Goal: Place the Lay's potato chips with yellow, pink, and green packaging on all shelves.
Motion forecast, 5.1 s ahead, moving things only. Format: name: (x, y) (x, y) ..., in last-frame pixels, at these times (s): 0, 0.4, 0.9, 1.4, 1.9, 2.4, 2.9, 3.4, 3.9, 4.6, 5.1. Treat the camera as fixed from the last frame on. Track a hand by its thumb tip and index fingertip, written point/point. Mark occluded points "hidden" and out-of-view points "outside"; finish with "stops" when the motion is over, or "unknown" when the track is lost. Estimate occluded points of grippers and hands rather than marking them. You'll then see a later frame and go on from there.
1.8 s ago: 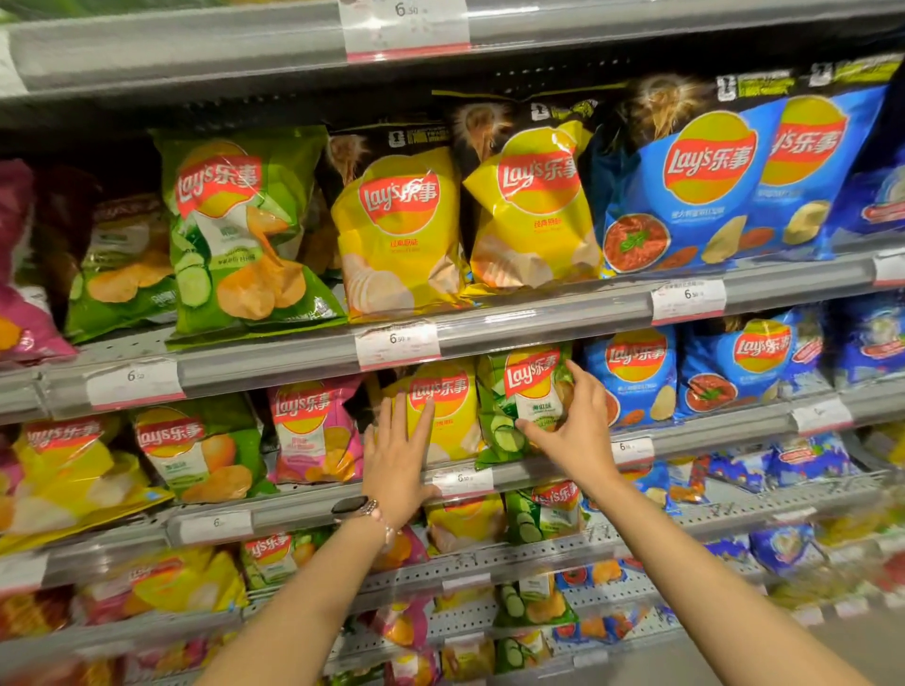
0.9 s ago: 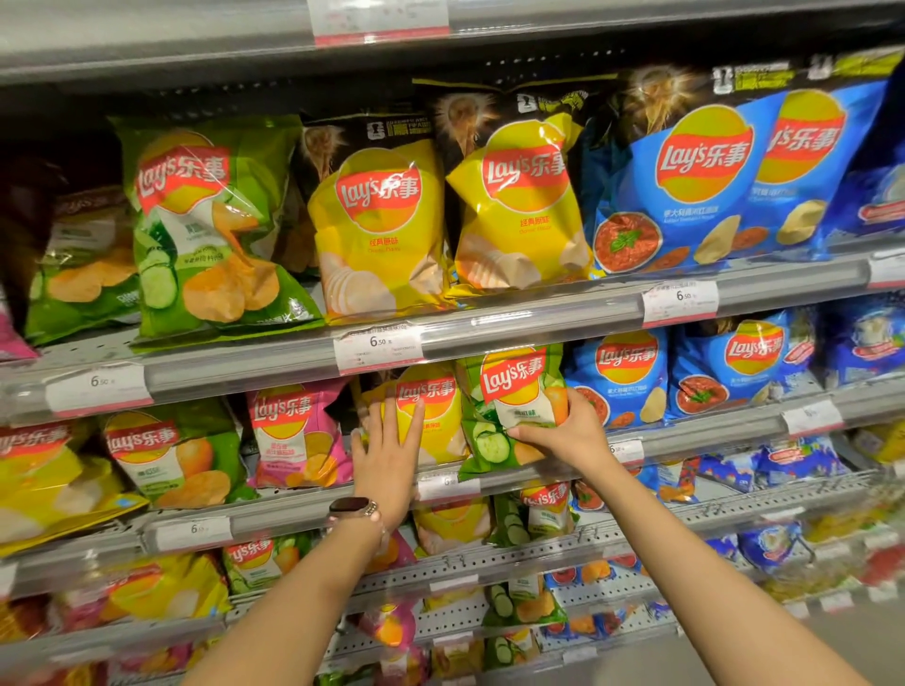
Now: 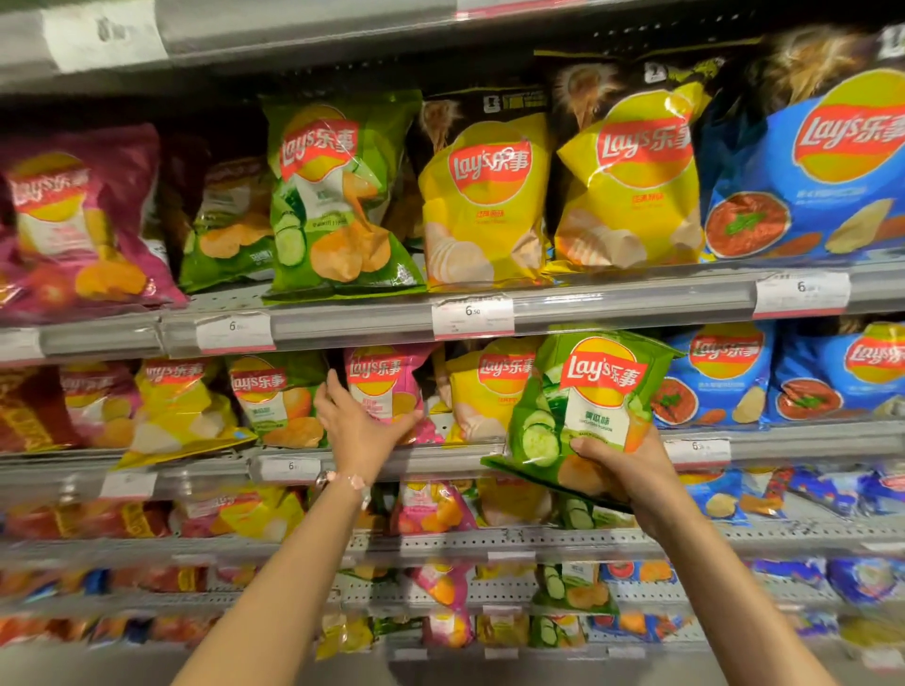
green cucumber Lay's chip bag: (587, 413) (576, 420) (561, 411) (466, 411) (385, 398) (391, 392) (382, 388) stops
pink tomato Lay's chip bag: (386, 393) (392, 392) (379, 396) (317, 446) (271, 454) (265, 447) (296, 445) (295, 443) (320, 447) (292, 448) (212, 413)
yellow Lay's chip bag with black top: (181, 410) (181, 410) (181, 410) (181, 410) (181, 410) (181, 410) (181, 410) (181, 410) (183, 404) (120, 433) (5, 508)
left hand: (422, 412)/(332, 375) (412, 417)/(369, 390) (395, 411)/(358, 391) (330, 484)/(290, 456) (271, 505)/(240, 461) (249, 491)/(224, 459) (264, 494)/(232, 445) (193, 499)/(200, 445) (194, 413)/(148, 406) (116, 453)/(99, 435) outside
right hand: (569, 446)/(588, 412) (555, 461)/(595, 430) (541, 446)/(589, 418) (454, 441)/(502, 400) (372, 415)/(415, 385) (375, 412)/(425, 387) (238, 465)/(299, 428) (251, 479)/(280, 447) (269, 479)/(295, 451) (240, 479)/(269, 445) (161, 434)/(193, 406)

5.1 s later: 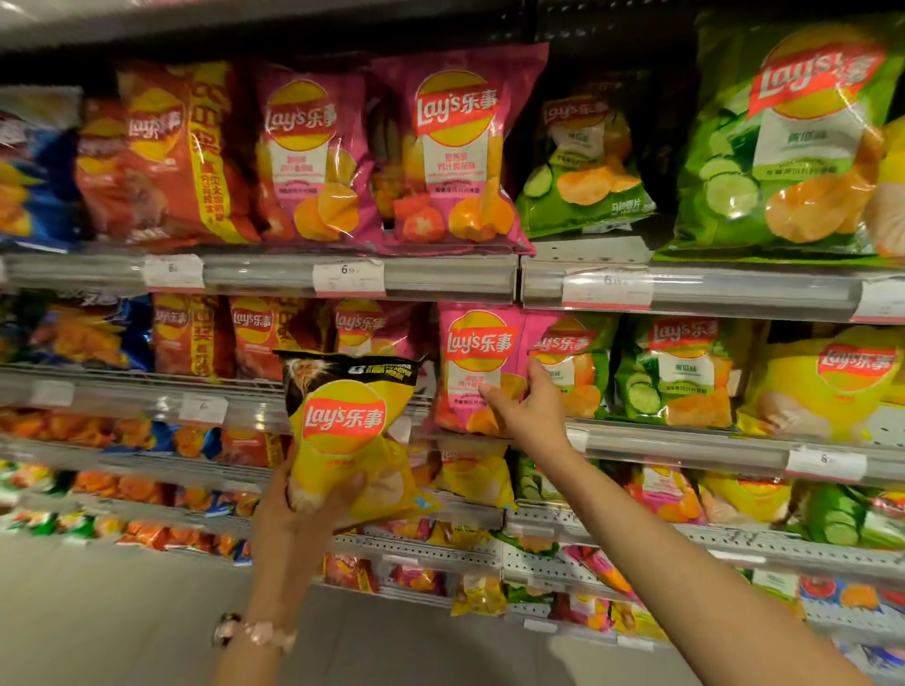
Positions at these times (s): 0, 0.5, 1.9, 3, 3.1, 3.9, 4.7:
pink tomato Lay's chip bag: (484, 368) (455, 346) (445, 369) stops
yellow Lay's chip bag with black top: (351, 438) (341, 442) (680, 433) outside outside outside outside
left hand: (358, 474)/(310, 448) (355, 480)/(300, 456) (705, 520)/(631, 425) (768, 472)/(806, 389) (765, 472)/(801, 386) (787, 456)/(855, 365) (793, 561)/(841, 509)
right hand: (481, 385)/(503, 360) (453, 351)/(484, 331) (673, 466)/(740, 417) outside outside outside outside

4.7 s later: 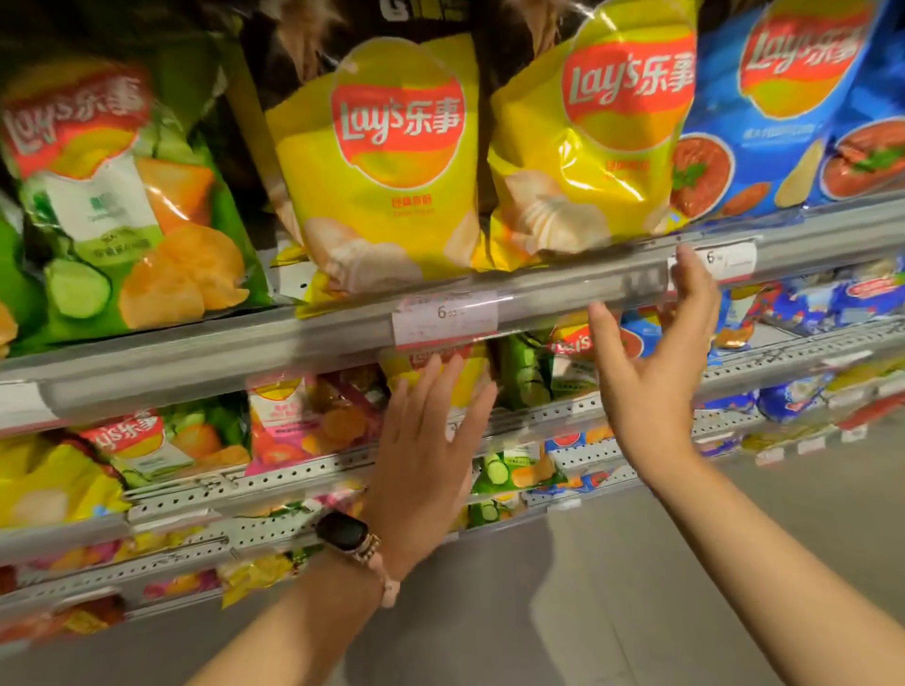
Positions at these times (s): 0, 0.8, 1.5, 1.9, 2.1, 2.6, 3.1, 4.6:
green cucumber Lay's chip bag: (549, 365) (561, 357) (546, 406) (386, 478) (308, 504) (192, 539) (175, 538) (317, 409)
pink tomato Lay's chip bag: (308, 417) (308, 417) (308, 417) (308, 417) (308, 417) (326, 409) (328, 400) (461, 461)
left hand: (453, 460)/(481, 377) (443, 467)/(456, 397) (462, 474)/(443, 415) (412, 523)/(381, 453) (331, 532)/(306, 478) (186, 569)/(168, 525) (162, 570)/(160, 516) (301, 371)/(268, 366)
right hand: (600, 303)/(675, 255) (552, 368)/(589, 332) (538, 438)/(558, 417) (385, 534)/(418, 480) (289, 583)/(351, 497) (294, 454)/(355, 368) (290, 435)/(330, 385) (441, 534)/(454, 486)

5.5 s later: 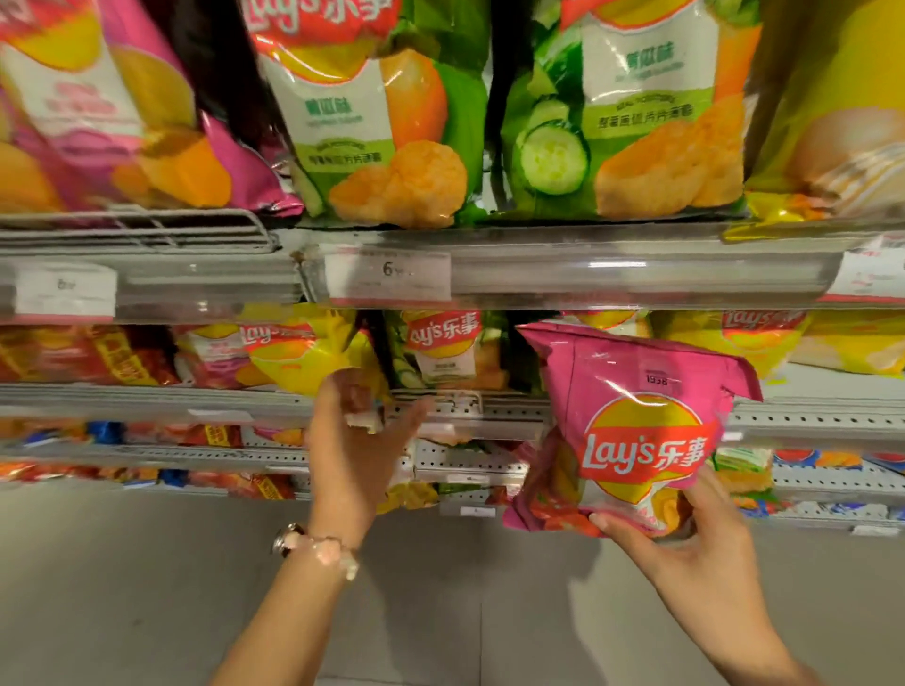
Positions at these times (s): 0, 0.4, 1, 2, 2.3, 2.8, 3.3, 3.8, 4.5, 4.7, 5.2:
pink tomato Lay's chip bag: (633, 431) (505, 434) (491, 411) (303, 351) (303, 341) (312, 335) (318, 342) stops
yellow Lay's chip bag with black top: (304, 351) (322, 354) (310, 357) (153, 429) (159, 438) (223, 429) (401, 415) (650, 429) outside outside (898, 334)
left hand: (428, 399)/(375, 375) (336, 367)/(271, 333) (322, 369)/(250, 340) (160, 485)/(83, 461) (159, 496)/(86, 461) (230, 484)/(145, 444) (402, 494)/(350, 444) (638, 513)/(582, 471) (743, 439)/(757, 334) (706, 422)/(728, 331) (714, 405)/(787, 336)
right hand: (593, 525)/(619, 470) (464, 514)/(501, 465) (461, 475)/(488, 433) (277, 383)/(311, 338) (288, 366)/(327, 328) (309, 379)/(334, 334) (340, 471)/(432, 400) (619, 467)/(710, 429) outside outside outside

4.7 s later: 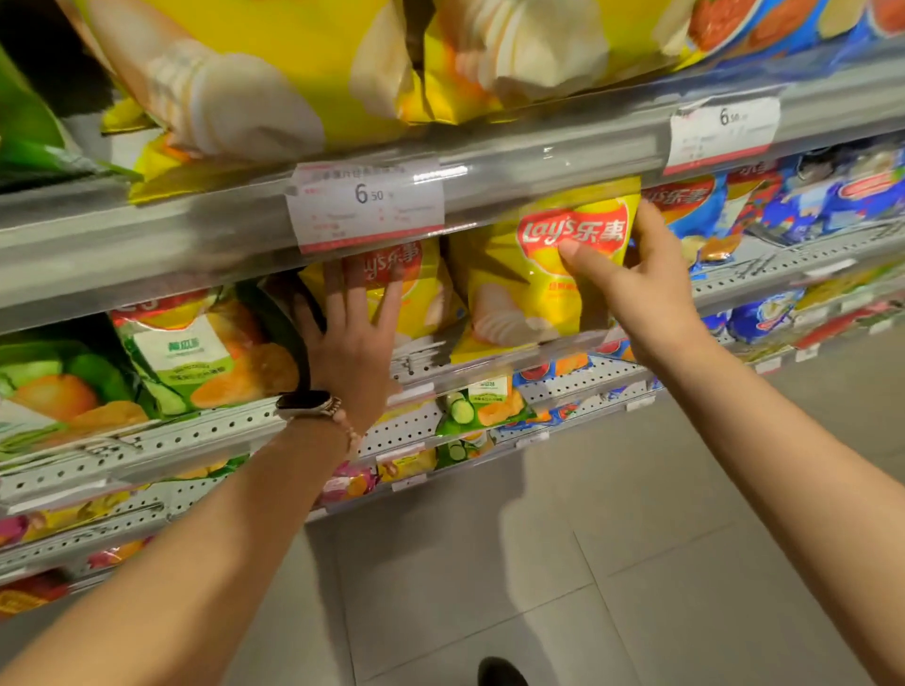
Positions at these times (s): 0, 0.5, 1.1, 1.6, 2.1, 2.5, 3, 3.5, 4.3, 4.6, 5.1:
yellow Lay's chip bag with black top: (544, 269) (521, 245) (517, 204) (509, 204) stops
green cucumber Lay's chip bag: (481, 405) (481, 405) (481, 405) (481, 405) (476, 391) (476, 382) (469, 401) (423, 425) (334, 423) (324, 406) (322, 414)
pink tomato Lay's chip bag: (319, 443) (319, 443) (319, 443) (319, 443) (319, 443) (319, 443) (319, 443) (320, 431) (253, 479) (253, 486) (257, 486)
left hand: (393, 384)/(380, 286) (397, 364)/(414, 281) (421, 386)/(428, 297) (414, 400)/(427, 352) (416, 445)/(434, 403) (399, 436)/(426, 404) (386, 467)/(385, 438) (340, 456)/(273, 411) (279, 497)/(203, 472) (279, 515)/(199, 476) (291, 505)/(203, 487)
right hand: (563, 248)/(586, 217) (530, 233)/(562, 200) (493, 319)/(580, 242) (494, 319)/(585, 249) (478, 412)/(509, 370) (474, 410)/(506, 360) (471, 433)/(500, 390) (425, 458)/(453, 424) (332, 463)/(351, 420) (318, 448)/(338, 403) (320, 453)/(333, 406)

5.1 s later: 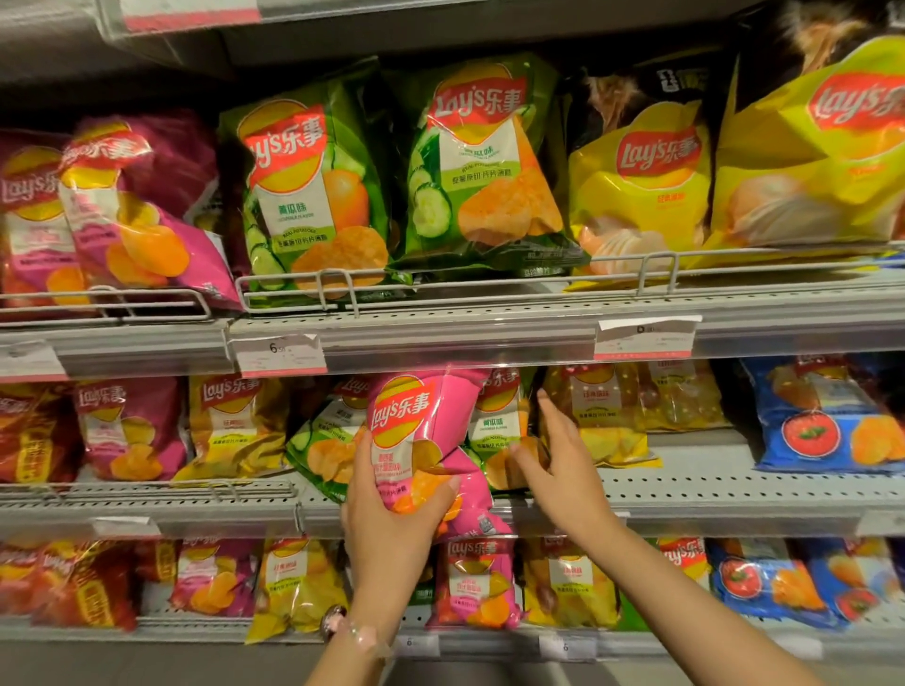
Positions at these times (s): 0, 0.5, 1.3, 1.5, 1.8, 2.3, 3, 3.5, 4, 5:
green cucumber Lay's chip bag: (502, 424) (472, 428) (419, 436) stops
pink tomato Lay's chip bag: (427, 446) (471, 461) (487, 455) (479, 453) (494, 450) (465, 440) (385, 449) (351, 444) (247, 427) (201, 434)
yellow Lay's chip bag with white label: (236, 427) (236, 427) (236, 427) (236, 427) (236, 427) (245, 422) (248, 410) (218, 424) (134, 465) (168, 463)
green cucumber Lay's chip bag: (332, 438) (332, 438) (362, 430) (369, 431) (367, 430) (326, 432) stops
left hand: (461, 482)/(374, 421) (448, 501)/(392, 427) (407, 488)/(353, 415) (410, 484)/(357, 413) (413, 481)/(355, 411) (285, 451)/(210, 406) (259, 428)/(194, 404) (208, 443)/(164, 414) (92, 506)/(31, 461) (119, 519)/(54, 463)
right hand: (505, 439)/(533, 385) (481, 478)/(511, 399) (514, 477)/(537, 404) (508, 474)/(529, 401) (512, 465)/(533, 396) (489, 454)/(507, 388) (417, 459)/(457, 397) (382, 452)/(424, 393) (287, 408)/(304, 403) (206, 431)/(258, 390)

